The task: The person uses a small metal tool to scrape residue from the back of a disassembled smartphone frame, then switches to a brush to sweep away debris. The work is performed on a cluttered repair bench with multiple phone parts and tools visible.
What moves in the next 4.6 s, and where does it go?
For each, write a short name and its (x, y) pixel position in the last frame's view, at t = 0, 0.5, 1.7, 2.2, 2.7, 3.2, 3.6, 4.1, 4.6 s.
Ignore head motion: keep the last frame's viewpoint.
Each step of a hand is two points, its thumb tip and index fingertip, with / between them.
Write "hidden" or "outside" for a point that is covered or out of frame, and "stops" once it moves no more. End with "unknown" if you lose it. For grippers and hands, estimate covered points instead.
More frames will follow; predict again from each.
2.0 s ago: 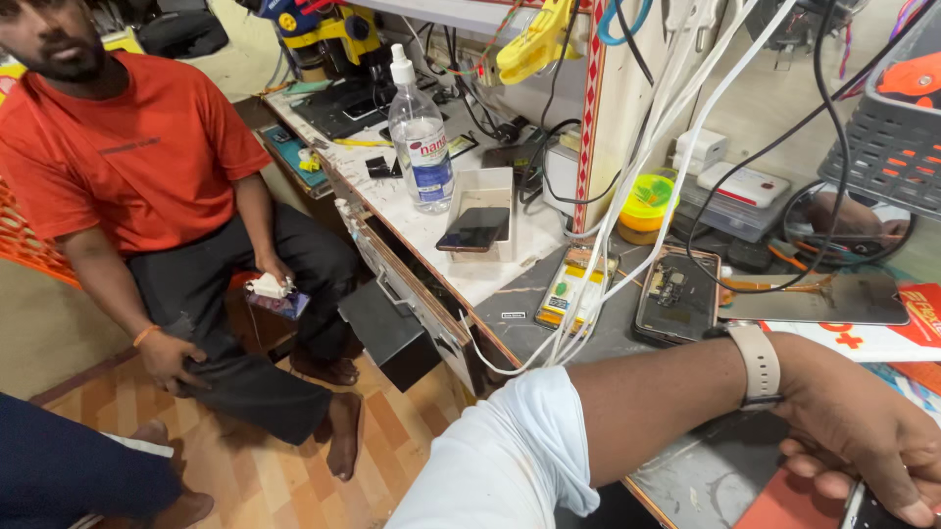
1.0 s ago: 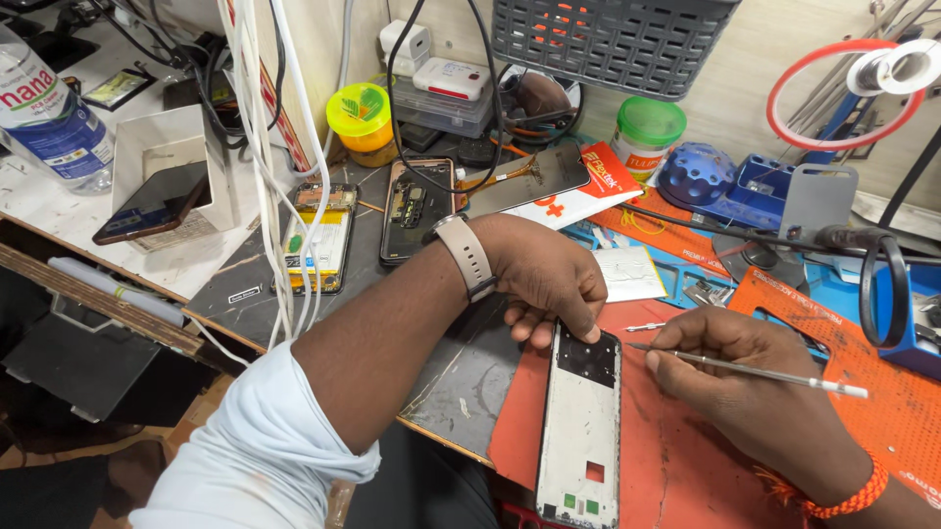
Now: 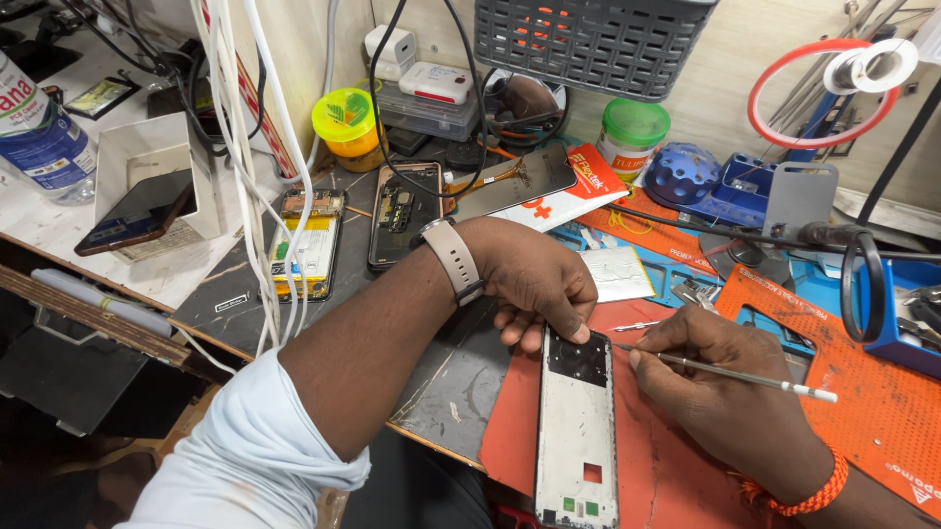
white and black smartphone frame: (576, 428) (582, 432) (582, 392) (578, 436) stops
thin metal scraping tool: (726, 373) (730, 373) hidden (771, 372) (726, 372) (741, 366) (695, 404) (760, 364) (732, 359)
left hand: (579, 339)/(557, 335) (585, 342)/(563, 338) (596, 342)/(569, 336) (584, 343)/(558, 343) (581, 341)/(556, 340) (587, 344)/(560, 341) (598, 342)/(570, 342) (591, 342)/(560, 340) (590, 341)/(558, 336)
right hand: (633, 354)/(648, 356) (625, 338)/(631, 328) (634, 294)/(634, 297) (678, 322)/(661, 310) (639, 360)/(644, 359) (639, 339)/(631, 319) (635, 344)/(628, 331) (664, 336)/(648, 326) (644, 353)/(651, 357)

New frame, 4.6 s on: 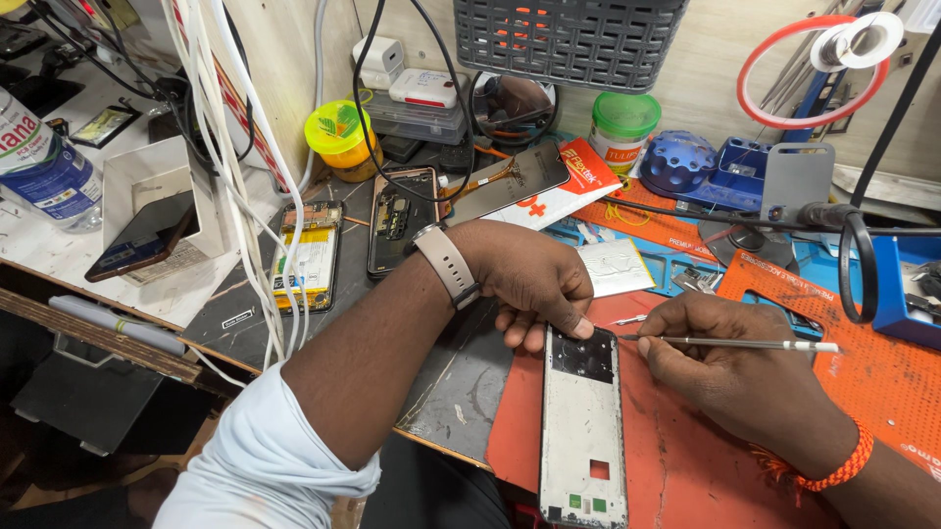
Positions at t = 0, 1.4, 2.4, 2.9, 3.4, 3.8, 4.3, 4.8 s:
thin metal scraping tool: (728, 342) (684, 362) (671, 372) (733, 331) (722, 339) (724, 340) (727, 339) (716, 318)
right hand: (640, 341)/(648, 345) (630, 326)/(630, 313) (613, 338)/(622, 325) (655, 335)/(655, 330) (638, 340)/(647, 341) (639, 339)/(649, 342) (642, 350)/(649, 345) (643, 339)/(642, 329)

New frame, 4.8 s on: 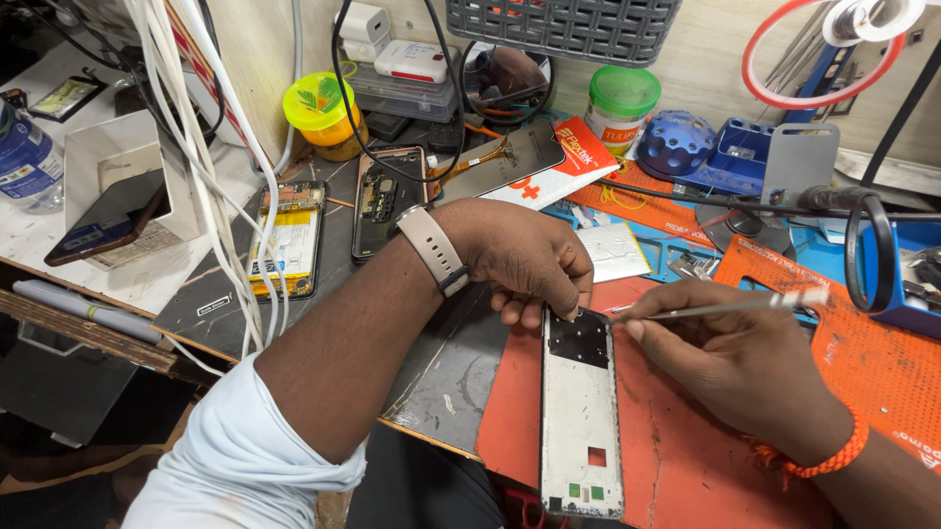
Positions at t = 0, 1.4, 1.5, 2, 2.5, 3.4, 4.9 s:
thin metal scraping tool: (718, 309) (722, 326) (718, 332) (715, 333) (723, 325) (711, 345) (729, 332)
left hand: (567, 318)/(565, 321) (570, 320)/(567, 320) (572, 320)/(568, 320) (572, 319)/(566, 319) (570, 319)/(567, 318) (583, 314)/(584, 319) (563, 312)/(554, 314)
right hand: (641, 330)/(640, 320) (647, 331)/(638, 318) (644, 332)/(635, 318) (641, 330)/(637, 324) (642, 330)/(637, 323) (627, 318)/(622, 296) (644, 353)/(655, 348)

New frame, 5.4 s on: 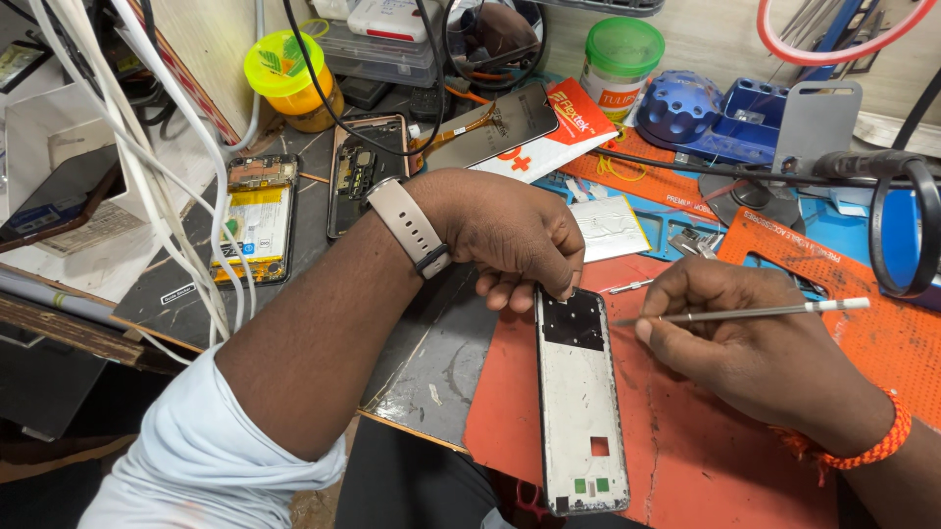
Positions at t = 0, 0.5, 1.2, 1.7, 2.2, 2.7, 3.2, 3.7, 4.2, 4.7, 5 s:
white and black smartphone frame: (581, 398) (577, 409) (604, 343) (524, 337) (524, 337) (524, 342) stops
thin metal scraping tool: (740, 313) (754, 307) (813, 293) (743, 341) (737, 347) (729, 350) (746, 347) (731, 350) (713, 346) (726, 351) (723, 338)
left hand: (560, 297)/(550, 300) (581, 306)/(582, 312) (606, 301)/(603, 300) (570, 317)/(543, 320) (566, 316)/(540, 318) (570, 317)/(538, 319) stops
right hand: (640, 325)/(650, 319) (670, 278)/(647, 272) (705, 255)/(663, 283) (658, 321)/(666, 317) (650, 336)/(664, 331) (641, 324)/(660, 330) (650, 330)/(671, 339) (639, 323)/(654, 325) (630, 322)/(649, 331) (645, 332)/(658, 336) (639, 320)/(647, 315)

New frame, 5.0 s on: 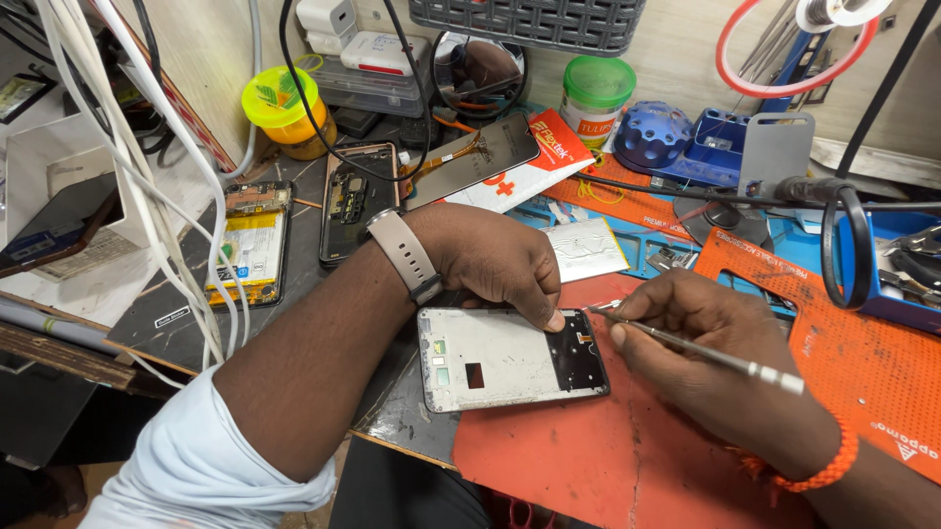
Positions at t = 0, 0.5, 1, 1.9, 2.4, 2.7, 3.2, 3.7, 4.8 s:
thin metal scraping tool: (697, 350) (716, 342) (700, 330) (715, 325) (707, 327) (709, 321) (710, 321) (701, 323) (707, 334)
right hand: (618, 333)/(626, 328) (644, 352)/(645, 339) (626, 334)/(629, 331) (634, 337)/(628, 333) (632, 332)/(628, 324) (633, 338)/(631, 336) (627, 337)/(628, 334) (628, 329)/(625, 321) (622, 328)/(633, 324)

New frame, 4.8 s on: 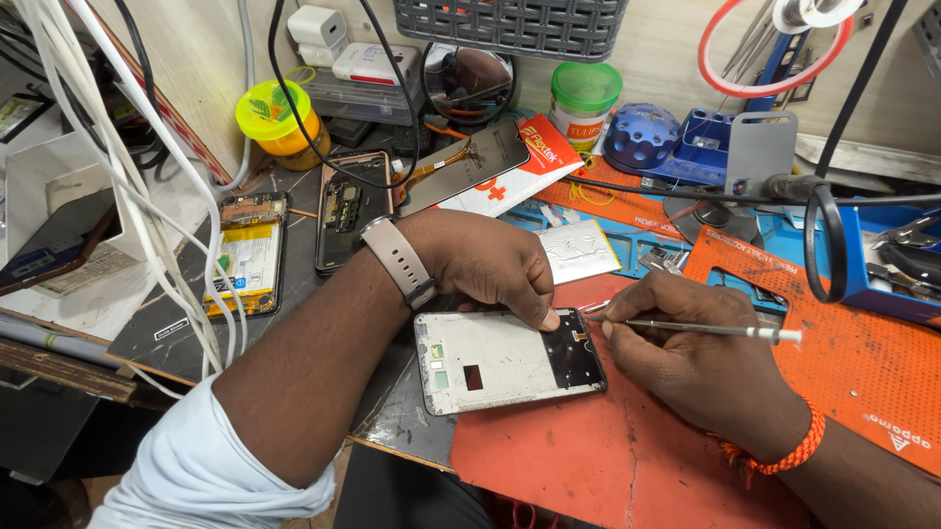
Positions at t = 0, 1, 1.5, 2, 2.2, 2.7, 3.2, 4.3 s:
thin metal scraping tool: (694, 328) (619, 364) (684, 353) (602, 360) (618, 350) (703, 334) (698, 343) (682, 330)
right hand: (612, 325)/(623, 320) (610, 342)/(585, 317) (608, 321)/(616, 305) (609, 349)/(584, 328) (606, 336)/(590, 317) (622, 328)/(624, 319) (619, 338)/(629, 342) (604, 338)/(619, 325)

